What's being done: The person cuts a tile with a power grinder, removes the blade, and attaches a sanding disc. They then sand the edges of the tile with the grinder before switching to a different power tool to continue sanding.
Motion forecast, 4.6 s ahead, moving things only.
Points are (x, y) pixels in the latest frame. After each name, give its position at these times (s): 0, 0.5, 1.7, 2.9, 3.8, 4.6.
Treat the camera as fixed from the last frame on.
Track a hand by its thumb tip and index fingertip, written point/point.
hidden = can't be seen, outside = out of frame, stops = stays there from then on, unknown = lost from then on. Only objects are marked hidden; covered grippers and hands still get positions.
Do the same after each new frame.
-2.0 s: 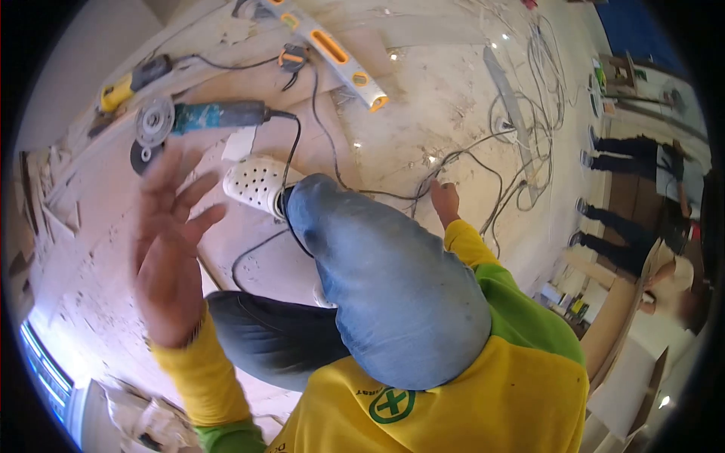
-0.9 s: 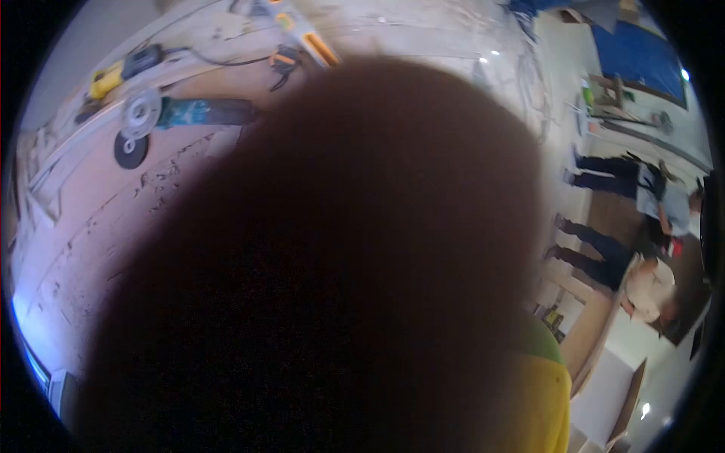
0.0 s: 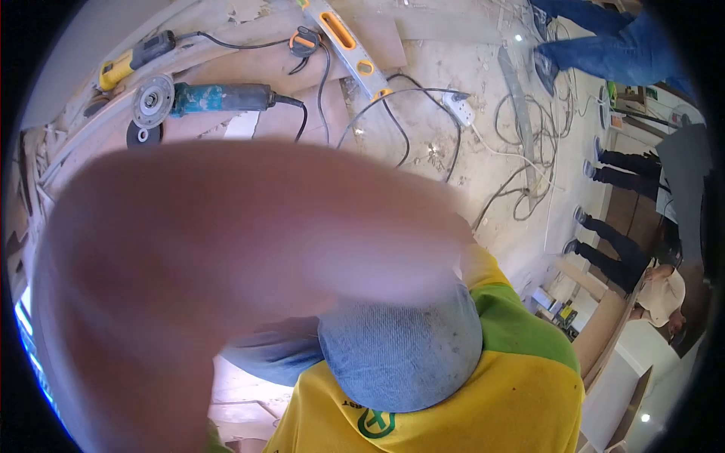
black power cord: (368, 108) (359, 140) (332, 154) (326, 10) outside (388, 97)
left hand: outside/(335, 201) (193, 226)/(194, 215) (203, 218)/(206, 205) unknown
right hand: (439, 223)/(445, 216) (471, 142)/(467, 142) (323, 147)/(327, 153) (507, 96)/(505, 104) (515, 52)/(503, 67) (388, 152)/(397, 157)

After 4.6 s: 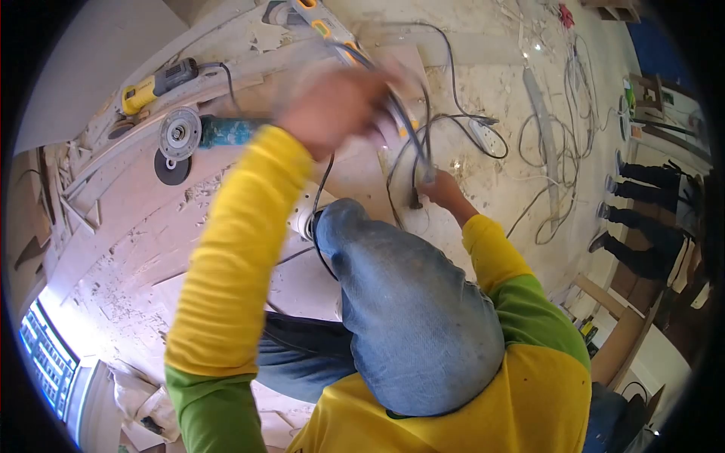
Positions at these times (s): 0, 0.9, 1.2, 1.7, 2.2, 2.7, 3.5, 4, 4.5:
yellow angle grinder: (148, 91) (148, 91) (148, 91) (148, 91) (148, 91) (148, 91) (148, 91) (137, 98) (57, 261)
black power cord: (413, 130) (350, 155) (349, 181) (347, 183) (345, 181) (336, 168) (289, 98) (289, 96) (258, 287)
white power strip: (478, 134) (478, 134) (478, 134) (478, 134) (481, 118) (472, 136) hidden hidden hidden
left hand: (384, 109)/(388, 106) (377, 159)/(379, 171) (387, 181)/(386, 183) (387, 185)/(385, 182) (389, 181)/(388, 179) (374, 203)/(366, 190) (214, 303)/(215, 294) (182, 341)/(188, 332) (183, 313)/(159, 252)
right hand: (414, 183)/(423, 187) (535, 161)/(536, 158) (510, 130)/(508, 127) (505, 129)/(504, 129) (493, 124)/(497, 123) (486, 125)/(495, 124) (182, 43)/(180, 24) (148, 103)/(148, 80) (79, 285)/(79, 248)

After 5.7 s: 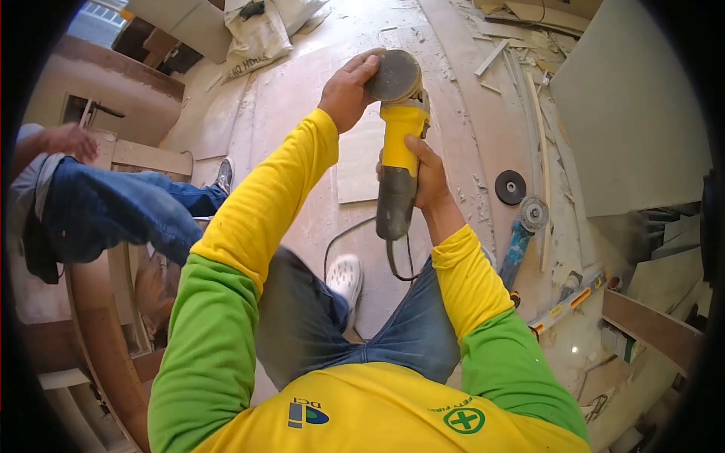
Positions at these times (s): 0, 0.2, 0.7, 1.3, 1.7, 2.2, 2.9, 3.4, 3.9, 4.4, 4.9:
yellow angle grinder: (400, 142) (417, 133) (471, 142) (474, 163) (496, 182) (496, 172) (451, 159) (458, 163) (455, 158) (457, 164) (462, 165)
square beige tile: (359, 170) (359, 170) (359, 170) (359, 170) (359, 170) (374, 132) (363, 142) (376, 149) stops
black power cord: (397, 272) (386, 279) (412, 266) (415, 278) (426, 303) (418, 280) (401, 286) (405, 287) (402, 279) (410, 281) (413, 278)
left hand: (379, 59)/(384, 53) (392, 88)/(383, 81) (460, 196)/(450, 177) (455, 205)/(458, 198) (396, 116)/(383, 108) (387, 114)/(377, 122) (319, 131)/(332, 143) (335, 143)/(340, 150) (428, 205)/(438, 169) (446, 212)/(449, 185) (411, 184)/(408, 161)
right hand: (410, 137)/(386, 139) (429, 121)/(413, 121) (494, 131)/(474, 128) (483, 152)/(472, 158) (504, 172)/(490, 177) (510, 162)/(495, 163) (475, 145)/(446, 149) (483, 148)/(452, 152) (483, 147)/(457, 150) (478, 150)/(457, 156) (482, 151)/(463, 154)

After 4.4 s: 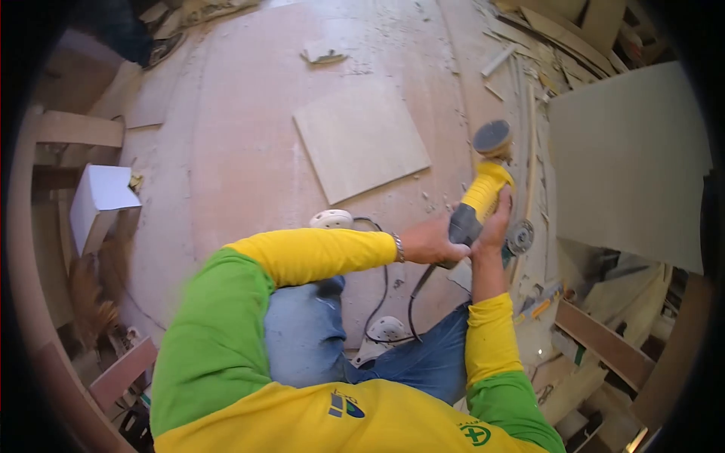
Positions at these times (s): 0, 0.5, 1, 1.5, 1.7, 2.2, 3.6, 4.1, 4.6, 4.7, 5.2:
yellow angle grinder: (481, 195) (479, 192) (494, 202) (500, 209) (499, 208) (504, 172) (411, 106) (367, 111) (341, 119) (323, 130) (323, 132)
square beige tile: (360, 138) (360, 138) (362, 142) (364, 141) (364, 147) (365, 133) (355, 160) (340, 167) (346, 169) (342, 176) (343, 176)
black power cord: (411, 317) (410, 310) (418, 317) (425, 324) (423, 324) (429, 317) (478, 283) (444, 291) (422, 289) (412, 287) (409, 284)
left hand: (468, 252)/(462, 213) (408, 196)/(403, 164) (312, 115)/(294, 122) (324, 105)/(304, 106) (320, 105)/(302, 111) (307, 136)/(306, 119) (319, 163)/(319, 151) (318, 165)/(316, 153) stops
right hand: (510, 187)/(480, 183) (508, 184)/(480, 178) (528, 196)/(496, 184) (529, 205)/(499, 194) (525, 203)/(496, 192) (527, 170)/(511, 165) (403, 132)/(441, 97) (365, 139)/(403, 104) (338, 147)/(371, 101) (322, 157)/(352, 106) (326, 162)/(349, 110)

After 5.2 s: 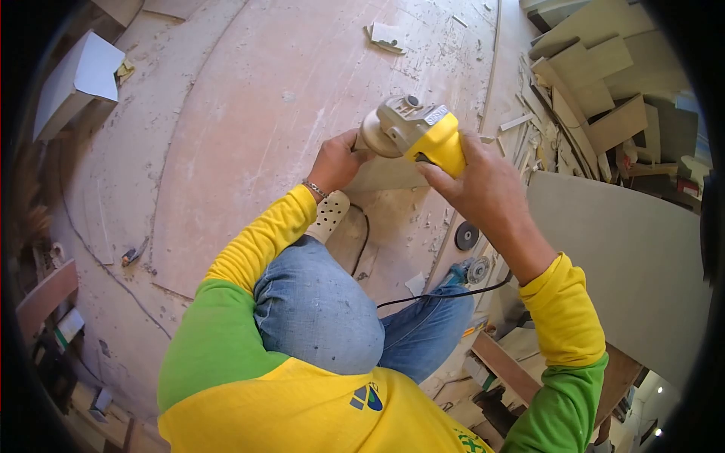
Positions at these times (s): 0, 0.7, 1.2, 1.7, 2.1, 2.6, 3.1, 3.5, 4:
yellow angle grinder: (435, 140) (442, 146) (500, 154) (474, 149) (538, 162) (527, 170) (533, 166) (527, 158) (526, 154)
square beige tile: (391, 172) (390, 169) (401, 155) (396, 158) (412, 154) stops
black power cord: (464, 294) (460, 296) (460, 296) (450, 288) (471, 290) (468, 295) (470, 295) (466, 287) (462, 282)
right hand: (431, 169)/(462, 136) (434, 172)/(468, 138) (490, 170)/(518, 164) (460, 170)/(492, 156) (529, 164)/(549, 176) (518, 182)/(542, 180) (524, 174)/(546, 181) (517, 166)/(540, 173) (516, 160)/(538, 165)

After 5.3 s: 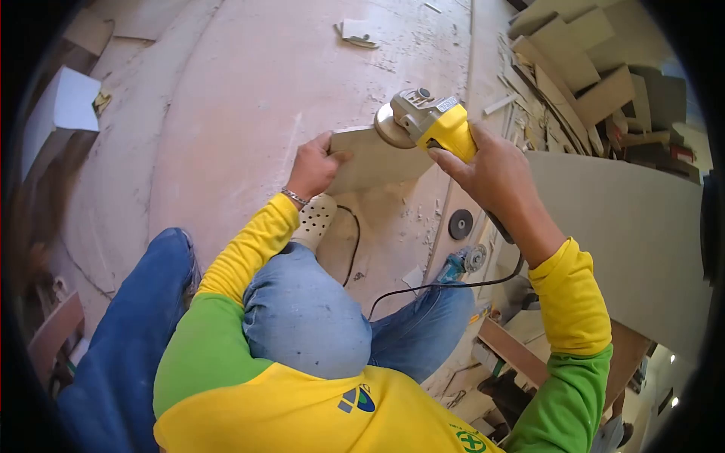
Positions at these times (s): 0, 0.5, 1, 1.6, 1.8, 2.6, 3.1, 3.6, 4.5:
yellow angle grinder: (446, 131) (414, 131) (411, 137) (417, 135) (410, 145) (422, 140) (506, 147) (466, 148) (523, 149)
square beige tile: (375, 160) (370, 166) (370, 171) (369, 167) (369, 173) (372, 168) (390, 152) (383, 159) (394, 153)
black power cord: (453, 285) (443, 287) (437, 286) (438, 291) (433, 287) (430, 277) (459, 281) (448, 278) (462, 283)
right hand: (438, 154)/(469, 133) (408, 157)/(440, 120) (407, 167)/(441, 124) (409, 163)/(444, 122) (404, 176)/(438, 132) (418, 167)/(453, 131) (495, 159)/(521, 152) (454, 171)/(487, 146) (512, 153)/(534, 162)

